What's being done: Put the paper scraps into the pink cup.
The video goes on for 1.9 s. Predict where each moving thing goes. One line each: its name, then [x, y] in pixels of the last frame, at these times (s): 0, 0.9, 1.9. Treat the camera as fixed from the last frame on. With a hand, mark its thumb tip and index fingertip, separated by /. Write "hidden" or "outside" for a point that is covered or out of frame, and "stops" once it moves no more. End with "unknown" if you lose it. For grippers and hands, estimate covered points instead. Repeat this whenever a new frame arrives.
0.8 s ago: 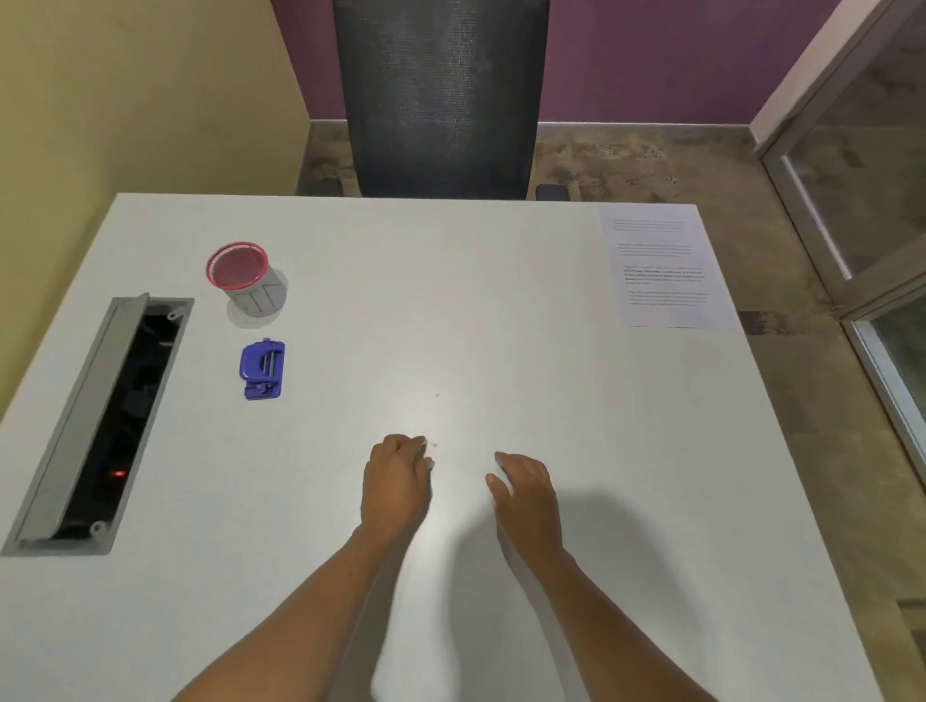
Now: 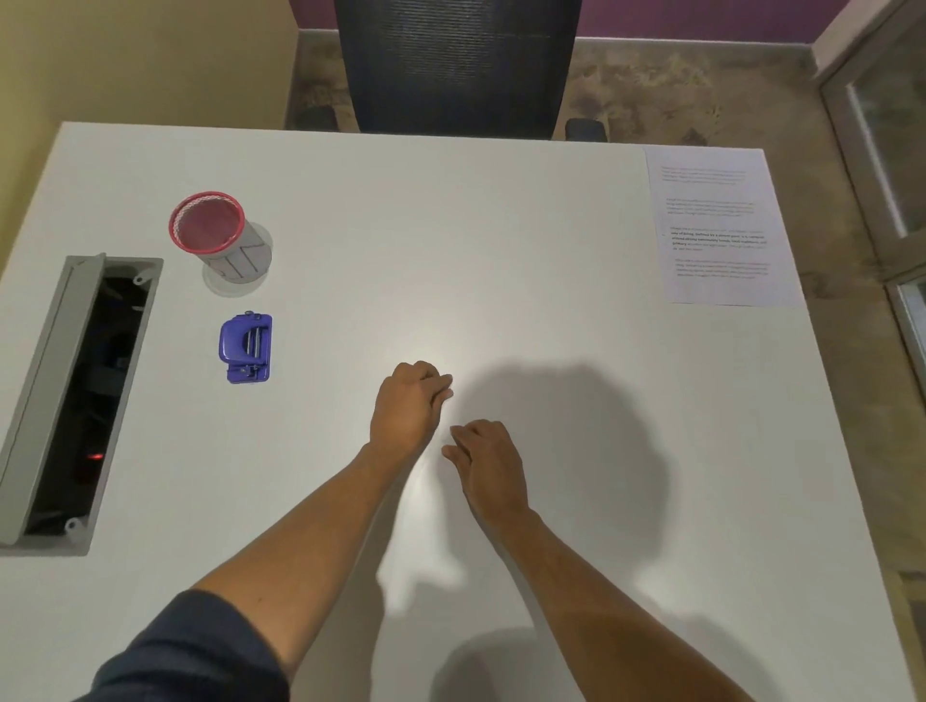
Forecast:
tiny paper scrap: [447, 437] hidden [381, 334]
left hand: [443, 391]/[445, 389] [422, 408]/[434, 408] [301, 328]/[311, 334]
right hand: [449, 444]/[454, 431] [460, 450]/[452, 446] [384, 339]/[378, 342]

